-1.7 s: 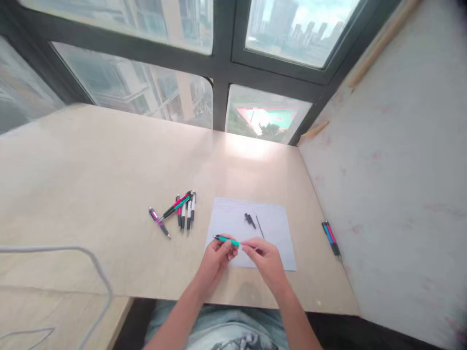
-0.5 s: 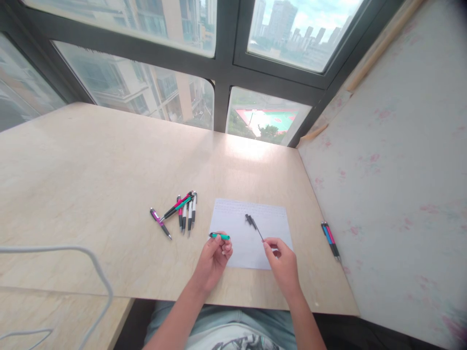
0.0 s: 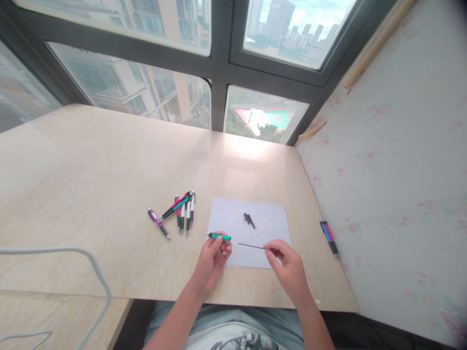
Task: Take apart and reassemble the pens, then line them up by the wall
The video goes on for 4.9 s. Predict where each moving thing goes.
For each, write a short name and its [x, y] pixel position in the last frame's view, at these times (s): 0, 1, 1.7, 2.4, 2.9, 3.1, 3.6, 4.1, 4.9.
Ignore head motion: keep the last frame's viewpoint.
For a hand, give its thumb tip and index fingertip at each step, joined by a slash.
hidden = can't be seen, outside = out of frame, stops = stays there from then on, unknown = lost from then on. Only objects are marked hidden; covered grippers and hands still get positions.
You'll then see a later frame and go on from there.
thin ink refill: [252, 246] [246, 246] [241, 242] stops
small metal spring: hidden hidden hidden [256, 225] [258, 241] [260, 243] [259, 242] [252, 243] [251, 241]
left hand: [222, 239]/[223, 237] [232, 243]/[233, 243] [226, 240]/[227, 238] stops
right hand: [268, 251]/[265, 252] [256, 246]/[259, 260] [261, 229]/[254, 218] [261, 227]/[255, 228] [262, 239]/[260, 239] [265, 243]/[263, 242] [265, 244]/[263, 243] [252, 246]/[250, 239] [263, 230]/[264, 226]

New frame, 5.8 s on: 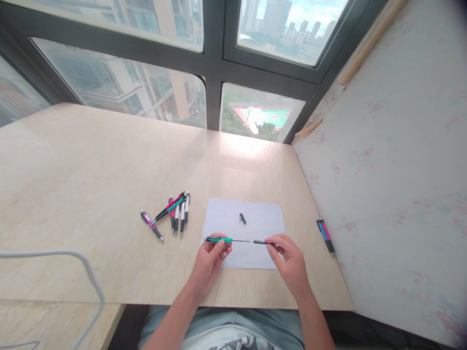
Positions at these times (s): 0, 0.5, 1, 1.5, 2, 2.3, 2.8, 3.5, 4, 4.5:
green pen with black clip: [220, 239] [223, 242] [226, 248] [227, 248] [228, 247] [228, 248] [226, 244] stops
slim black pen tube: [260, 242] [245, 245] [246, 250] stops
left hand: [225, 242]/[225, 239] [229, 246]/[230, 243] [234, 250]/[234, 249] [235, 251]/[235, 249] [235, 250]/[235, 248] [236, 253]/[236, 249] [231, 248]/[232, 244] stops
right hand: [270, 247]/[265, 244] [251, 250]/[247, 247] [254, 247]/[250, 246] [253, 249]/[252, 254] [253, 251]/[252, 252] [255, 247]/[257, 265] [252, 253]/[249, 252] [254, 248]/[254, 266] [249, 247]/[249, 256] [249, 245]/[254, 265]

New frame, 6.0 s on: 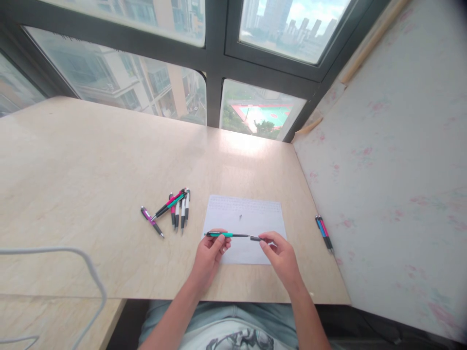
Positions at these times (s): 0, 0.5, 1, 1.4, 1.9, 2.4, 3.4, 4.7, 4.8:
green pen with black clip: [225, 234] [226, 236] [225, 236] [225, 236] [230, 237] [235, 243] [236, 244] [238, 246] [239, 246]
black rubber grip sleeve: [256, 238] [253, 238] [240, 237] [239, 236] [244, 238] [250, 246] [251, 247] hidden hidden
silver pen tip cone: [241, 217] [241, 217] [241, 217] [244, 222] [254, 238] [257, 247] [260, 247] hidden hidden
left hand: [224, 237]/[225, 234] [227, 238]/[228, 235] [224, 238]/[226, 236] [224, 238]/[226, 235] [229, 239]/[229, 236] [233, 245]/[234, 242] [234, 246]/[234, 242] [241, 251]/[238, 254] [243, 253]/[238, 256]
right hand: [262, 242]/[259, 240] [258, 242]/[255, 239] [249, 228]/[245, 219] [246, 222]/[244, 224] [256, 240]/[254, 240] [260, 240]/[257, 257] [260, 249]/[258, 245] [248, 262]/[241, 253] [242, 265]/[237, 247]

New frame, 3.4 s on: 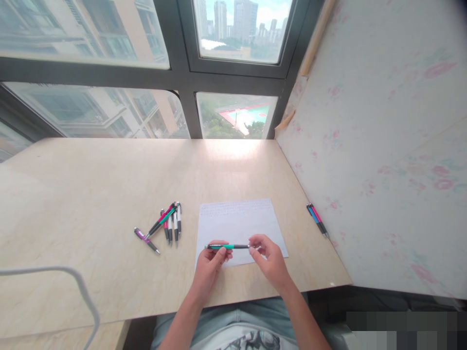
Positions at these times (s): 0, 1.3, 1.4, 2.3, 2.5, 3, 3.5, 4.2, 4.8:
green pen with black clip: [228, 247] [229, 249] [231, 249] [275, 227] [272, 229] [270, 226] [270, 226] [286, 222] [273, 212]
left hand: [225, 249]/[226, 245] [233, 253]/[232, 256] [234, 255]/[232, 259] [229, 249]/[233, 250] stops
right hand: [251, 247]/[249, 244] [240, 262]/[233, 255] [235, 266]/[228, 249] [275, 230]/[286, 214] [270, 231]/[283, 213] [269, 230]/[285, 213] [269, 230]/[284, 213] [269, 216]/[269, 218] [261, 204]/[262, 215]

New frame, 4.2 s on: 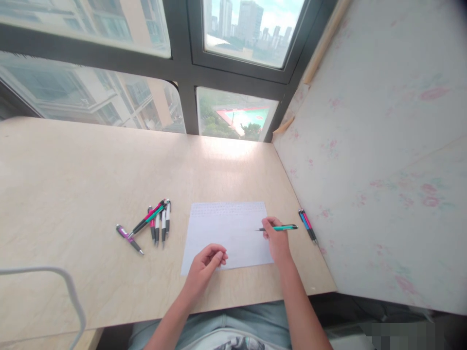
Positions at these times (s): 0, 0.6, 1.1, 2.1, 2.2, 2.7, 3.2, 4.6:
green pen with black clip: [279, 227] [267, 216] [265, 215] [265, 215] [265, 215] [268, 214] [272, 211] [271, 230]
right hand: [264, 220]/[263, 222] [255, 207]/[255, 218] [255, 208]/[259, 220] [256, 208]/[259, 220] [256, 208]/[259, 220] [258, 208]/[259, 218] [266, 205]/[268, 198] [268, 223]/[271, 215]

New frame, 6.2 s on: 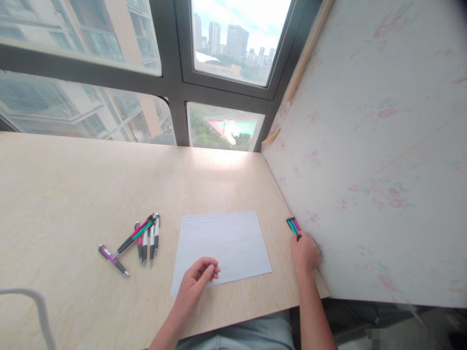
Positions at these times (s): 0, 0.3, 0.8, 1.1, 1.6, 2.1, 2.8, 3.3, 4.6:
green pen with black grip: [136, 234] [136, 234] [136, 234] [136, 238] [144, 237] [149, 238] [203, 254] [210, 265] [205, 264]
left hand: [214, 266]/[218, 267] [215, 266]/[217, 267] [182, 261]/[184, 259] [128, 253]/[131, 247] [139, 247]/[143, 241] [138, 249]/[145, 241] [206, 258]/[205, 252] [215, 266]/[218, 264] [213, 265]/[215, 261]
right hand: [298, 236]/[299, 234] [299, 236]/[299, 236] [265, 245]/[265, 247] [268, 244]/[268, 246] [268, 244]/[267, 246] [268, 243]/[267, 246] [238, 260]/[231, 268] [236, 257]/[236, 278] [232, 264]/[231, 260]

